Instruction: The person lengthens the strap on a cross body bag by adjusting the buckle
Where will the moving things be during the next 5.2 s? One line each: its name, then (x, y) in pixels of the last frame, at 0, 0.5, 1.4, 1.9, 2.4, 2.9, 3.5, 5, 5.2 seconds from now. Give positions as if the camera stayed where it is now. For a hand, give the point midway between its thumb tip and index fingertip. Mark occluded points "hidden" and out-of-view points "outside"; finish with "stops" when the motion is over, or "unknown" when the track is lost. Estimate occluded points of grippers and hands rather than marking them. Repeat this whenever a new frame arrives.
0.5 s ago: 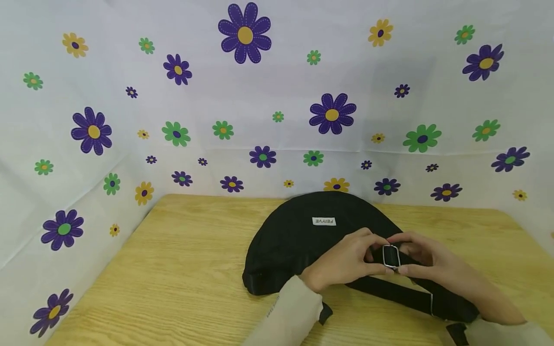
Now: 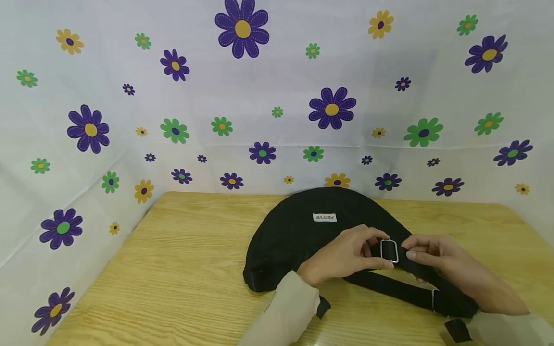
left hand: (388, 251) (385, 247) (379, 241) (387, 259) (385, 252) (384, 265) (380, 258) (358, 252) (353, 252)
right hand: (402, 251) (399, 253) (405, 257) (397, 254) (399, 254) (397, 251) (383, 244) (409, 254) (411, 254)

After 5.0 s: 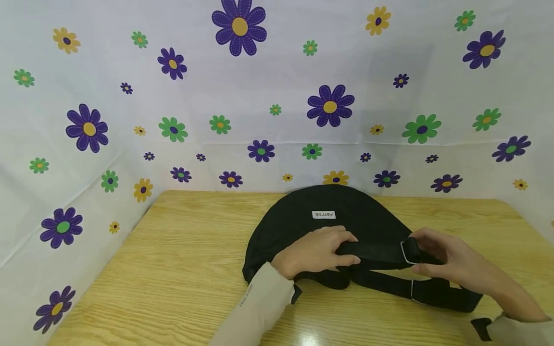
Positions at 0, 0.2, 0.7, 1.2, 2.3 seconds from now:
left hand: (357, 249) (352, 249) (341, 259) (323, 264) (363, 257)
right hand: (407, 251) (409, 251) (411, 258) (408, 269) (450, 286)

